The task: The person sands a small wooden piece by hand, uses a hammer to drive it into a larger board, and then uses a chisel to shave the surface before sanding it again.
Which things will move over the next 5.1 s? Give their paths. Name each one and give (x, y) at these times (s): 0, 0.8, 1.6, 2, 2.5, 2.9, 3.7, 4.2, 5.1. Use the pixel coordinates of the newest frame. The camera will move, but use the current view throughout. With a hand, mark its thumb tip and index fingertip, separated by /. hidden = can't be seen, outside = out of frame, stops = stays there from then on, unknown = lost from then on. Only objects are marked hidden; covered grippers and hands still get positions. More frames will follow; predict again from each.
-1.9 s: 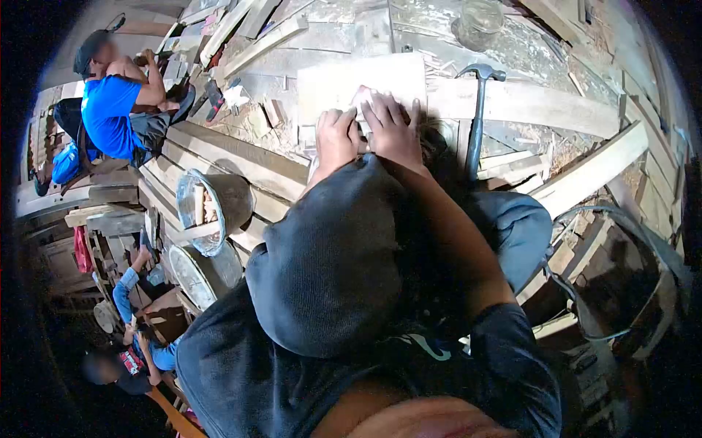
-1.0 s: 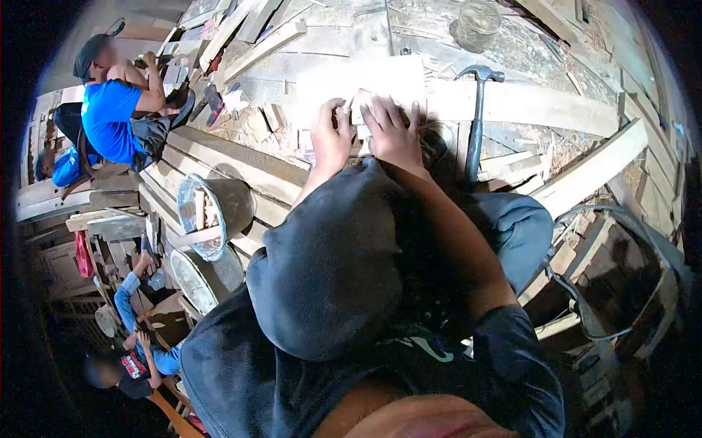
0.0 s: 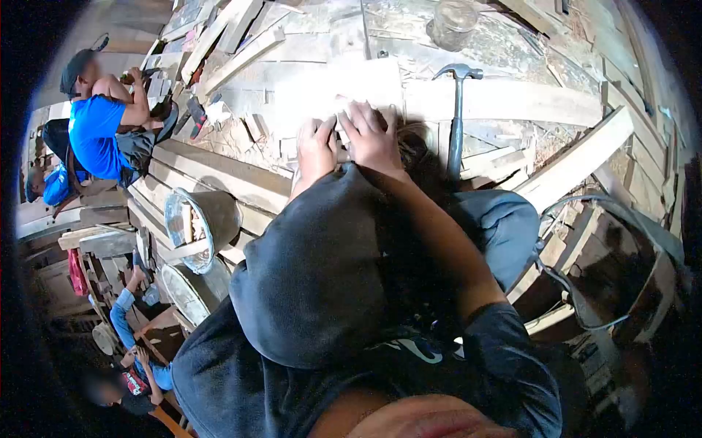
small wooden peg: hidden hidden hidden hidden hidden hidden (327, 99) (343, 95) (338, 100)
left hand: (330, 131)/(334, 117) (331, 123)/(333, 107) (327, 124)/(332, 109) (329, 129)/(333, 113) (333, 123)/(335, 109) (327, 133)/(331, 120) (321, 98)/(320, 94) (306, 90)/(314, 84) (327, 99)/(318, 80)
right hand: (349, 138)/(343, 114) (348, 139)/(342, 115) (346, 137)/(342, 113) (346, 140)/(341, 113) (348, 143)/(340, 111) (349, 141)/(340, 111) (337, 114)/(341, 99) (353, 107)/(367, 98) (351, 110)/(354, 101)

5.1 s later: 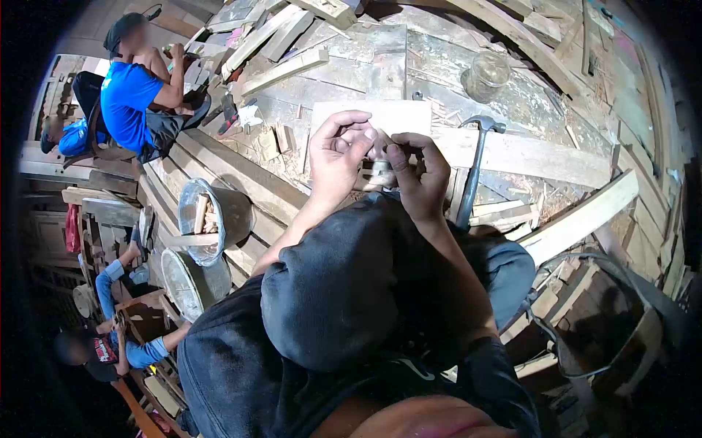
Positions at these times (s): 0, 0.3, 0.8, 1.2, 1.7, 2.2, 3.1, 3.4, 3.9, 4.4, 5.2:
small wooden peg: (381, 136) (378, 131) (378, 137) (386, 138) (352, 120) (342, 115) (359, 146) hidden hidden hidden hidden
left hand: (371, 133)/(367, 115) (373, 134)/(367, 114) (370, 129)/(373, 123) (374, 138)/(386, 132) (337, 117)/(361, 108) (331, 117)/(351, 112) (358, 147)/(360, 139) (360, 145)/(363, 137) (360, 148)/(362, 141) (362, 154)/(365, 143) (363, 146)/(365, 136)
right hand: (390, 148)/(394, 140) (393, 147)/(390, 138) (380, 153)/(390, 143) (381, 151)/(394, 143) (402, 140)/(404, 134) (406, 139)/(407, 135) (372, 173)/(370, 152) stops

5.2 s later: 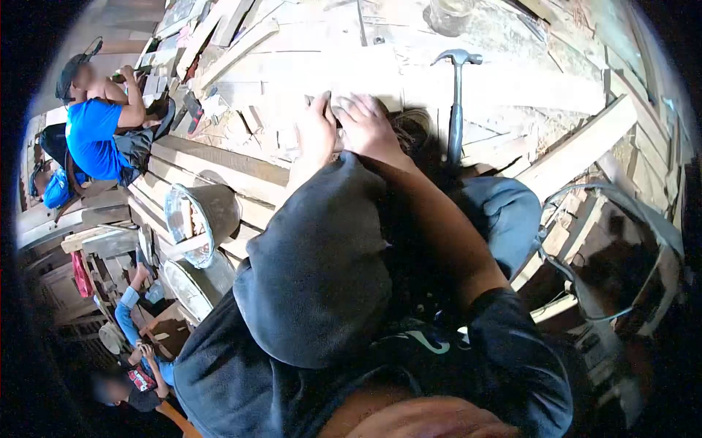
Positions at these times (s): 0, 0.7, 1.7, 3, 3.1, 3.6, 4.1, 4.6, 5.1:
small wooden peg: hidden hidden hidden hidden hidden hidden (324, 100) (340, 90) (322, 91)
left hand: (326, 105)/(326, 94) (326, 110)/(325, 101) (327, 102)/(330, 90) (329, 115)/(329, 104) (325, 106)/(326, 94) (324, 113)/(327, 101) (315, 108)/(307, 88) (294, 94)/(294, 85) (315, 101)/(313, 87)
right hand: (341, 128)/(338, 107) (343, 127)/(338, 107) (340, 131)/(336, 108) (341, 132)/(338, 107) (339, 134)/(336, 108) (343, 129)/(336, 109) (338, 112)/(338, 91) (354, 89)/(358, 85) (360, 83)/(364, 75)

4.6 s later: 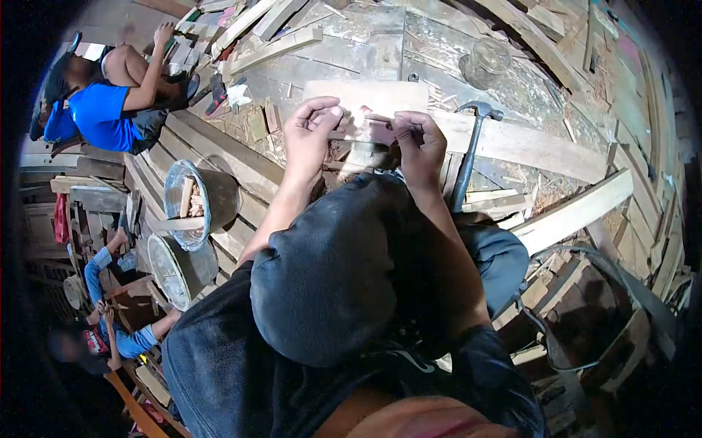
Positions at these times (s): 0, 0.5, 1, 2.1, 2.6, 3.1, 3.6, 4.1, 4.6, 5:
small wooden peg: (380, 118) (363, 114) (382, 122) hidden hidden hidden hidden hidden hidden hidden
left hand: (336, 110)/(338, 101) (354, 122)/(355, 108) (367, 132)/(369, 118) (352, 125)/(355, 116) (352, 133)/(357, 122) (357, 129)/(361, 117) (355, 125)/(359, 113) (350, 139)/(354, 128) (351, 136)/(356, 123) (353, 135)/(357, 122)
right hand: (393, 121)/(396, 118) (401, 118)/(405, 111) (395, 123)/(395, 118) (370, 153)/(370, 129) stops

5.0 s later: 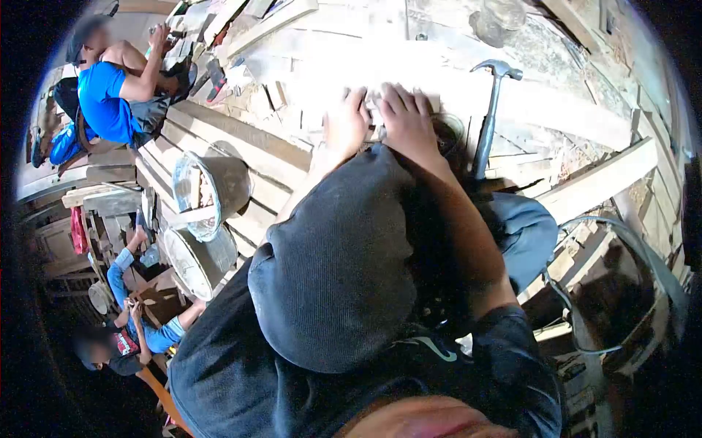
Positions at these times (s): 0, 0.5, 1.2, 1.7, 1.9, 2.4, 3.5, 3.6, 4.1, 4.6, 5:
small wooden peg: hidden hidden hidden (386, 97) (384, 98) hidden hidden hidden hidden (307, 26) (347, 48)
left hand: (360, 102)/(364, 88) (360, 105)/(364, 91) (343, 105)/(346, 96) (371, 101)/(372, 85) (377, 99)/(378, 92) (369, 94)/(372, 88) (371, 85)/(370, 79) (368, 80)/(369, 76) (365, 92)/(366, 86) (295, 29)/(312, 17) (325, 56)/(333, 43)
right hand: (381, 125)/(377, 92) (381, 118)/(377, 97) (382, 121)/(379, 96) (396, 93)/(394, 88) (394, 94)/(395, 86) (385, 115)/(385, 92) (385, 124)/(383, 104) (383, 128)/(382, 107) (382, 119)/(384, 101) (385, 101)/(379, 72) (361, 49)/(364, 37)

